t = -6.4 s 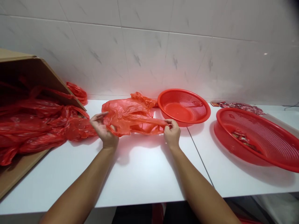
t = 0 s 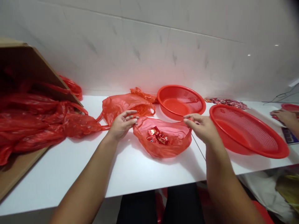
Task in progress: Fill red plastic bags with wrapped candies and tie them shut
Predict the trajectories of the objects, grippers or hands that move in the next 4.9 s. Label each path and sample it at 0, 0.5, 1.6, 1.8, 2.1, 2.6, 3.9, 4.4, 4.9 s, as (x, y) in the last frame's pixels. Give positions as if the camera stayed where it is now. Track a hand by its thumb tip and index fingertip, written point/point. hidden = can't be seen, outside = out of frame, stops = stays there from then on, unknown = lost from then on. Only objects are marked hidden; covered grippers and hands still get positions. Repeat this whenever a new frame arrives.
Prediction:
small red plastic bag: (163, 138) (171, 114) (172, 122) (166, 130) (169, 123) (155, 120) hidden hidden hidden
left hand: (139, 121)/(137, 113) (155, 87)/(151, 84) (174, 117)/(175, 110) (171, 112)/(174, 108) (166, 104)/(170, 107) (135, 107)/(132, 110) unknown
right hand: (185, 120)/(189, 126) (193, 88)/(190, 78) (171, 112)/(167, 113) (173, 108)/(166, 110) (169, 103)/(164, 106) (175, 106)/(176, 115) (195, 99)/(184, 102) (188, 104)/(177, 109) (186, 106)/(176, 109)

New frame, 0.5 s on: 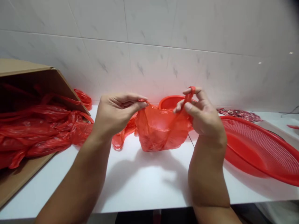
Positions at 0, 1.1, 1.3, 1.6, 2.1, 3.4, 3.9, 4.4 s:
small red plastic bag: (163, 129) (168, 135) (162, 143) (165, 136) (154, 131) hidden hidden hidden
left hand: (147, 103)/(145, 100) (170, 131)/(173, 123) (168, 125)/(172, 120) (163, 116)/(168, 119) (135, 118)/(133, 121) unknown
right hand: (183, 104)/(182, 94) (167, 126)/(163, 126) (170, 120)/(163, 123) (166, 116)/(161, 119) (175, 117)/(176, 127) (187, 116)/(179, 117) (179, 120)/(172, 123) (177, 121)/(171, 123)

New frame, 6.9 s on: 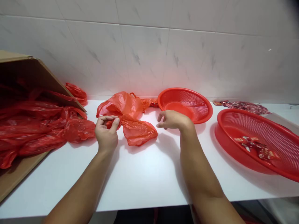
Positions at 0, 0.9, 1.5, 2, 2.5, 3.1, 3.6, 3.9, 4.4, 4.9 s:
large red plastic colander: (261, 143) (261, 143) (261, 143) (261, 143) (261, 143) (261, 143) (263, 137) (282, 143) (226, 90) (187, 111)
small red plastic bag: (137, 131) (136, 120) (146, 136) (166, 148) (166, 145) (166, 152) (173, 155) (174, 157) (173, 160) (166, 156)
bunch of red wrapped candies: (257, 149) (257, 149) (257, 149) (257, 149) (257, 149) (257, 149) (257, 149) (284, 156) (217, 125) (156, 152)
left hand: (119, 119)/(112, 120) (120, 126)/(113, 121) (133, 137)/(129, 127) (158, 150)/(157, 151) (161, 168)/(160, 140) (158, 172)/(156, 155) (159, 175)/(158, 156) (160, 178)/(159, 157) (159, 177)/(157, 159) (159, 169)/(152, 155)
right hand: (160, 128)/(159, 125) (150, 127)/(151, 129) (163, 117)/(151, 108) (196, 154)/(191, 158) (183, 167)/(171, 154) (172, 168)/(170, 144) (279, 162)/(271, 161) (263, 176)/(261, 168) (212, 153)/(213, 157) (196, 154)/(196, 155)

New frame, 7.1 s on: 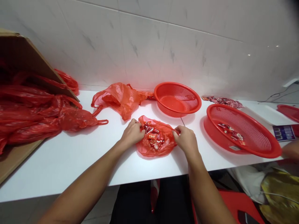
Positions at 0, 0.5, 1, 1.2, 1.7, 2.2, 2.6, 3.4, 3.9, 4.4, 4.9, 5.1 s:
small red plastic bag: (156, 138) (160, 134) (160, 136) (159, 135) (165, 129) (164, 117) (154, 100) (154, 112) (140, 106) (143, 104) (143, 111) (143, 113)
bunch of red wrapped candies: (153, 136) (153, 133) (155, 134) (155, 134) (164, 129) hidden hidden hidden hidden hidden hidden hidden
left hand: (144, 130)/(142, 132) (138, 111)/(136, 115) (137, 123)/(135, 127) (142, 120)/(138, 126) (156, 97)/(150, 104) (143, 86)/(138, 93) (137, 75)/(139, 74) (135, 79)/(136, 82) (132, 80)/(131, 82) (134, 80)/(134, 85) (150, 93)/(154, 95) (151, 93)/(155, 96)
right hand: (175, 132)/(174, 133) (186, 124)/(188, 129) (194, 138)/(187, 147) (182, 137)/(186, 145) (196, 128)/(187, 141) (208, 111)/(201, 120) (205, 69)/(192, 83) (188, 100)/(178, 99) (130, 152)/(126, 129) (147, 91)/(146, 92) (142, 115)/(149, 114) (136, 107)/(137, 110)

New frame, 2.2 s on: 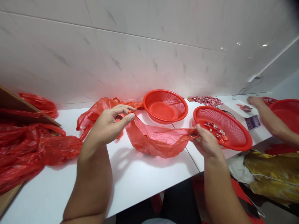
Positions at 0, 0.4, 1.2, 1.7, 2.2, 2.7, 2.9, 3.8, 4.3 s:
small red plastic bag: (159, 139) (149, 129) (149, 136) (134, 130) (137, 131) (139, 139) (140, 142) (147, 136) (146, 134)
left hand: (135, 115)/(131, 121) (129, 107)/(130, 104) (126, 106)/(127, 108) (122, 106)/(122, 107) (126, 109)/(125, 112) (143, 119)/(147, 120) (144, 120)/(149, 123) (147, 126)/(151, 115) (145, 120)/(145, 127)
right hand: (196, 125)/(191, 132) (189, 98)/(179, 107) (179, 123)/(169, 119) (133, 186)/(125, 160) (140, 117)/(138, 117) (138, 143)/(145, 139) (132, 138)/(133, 138) (156, 124)/(144, 124) (146, 125)/(142, 127)

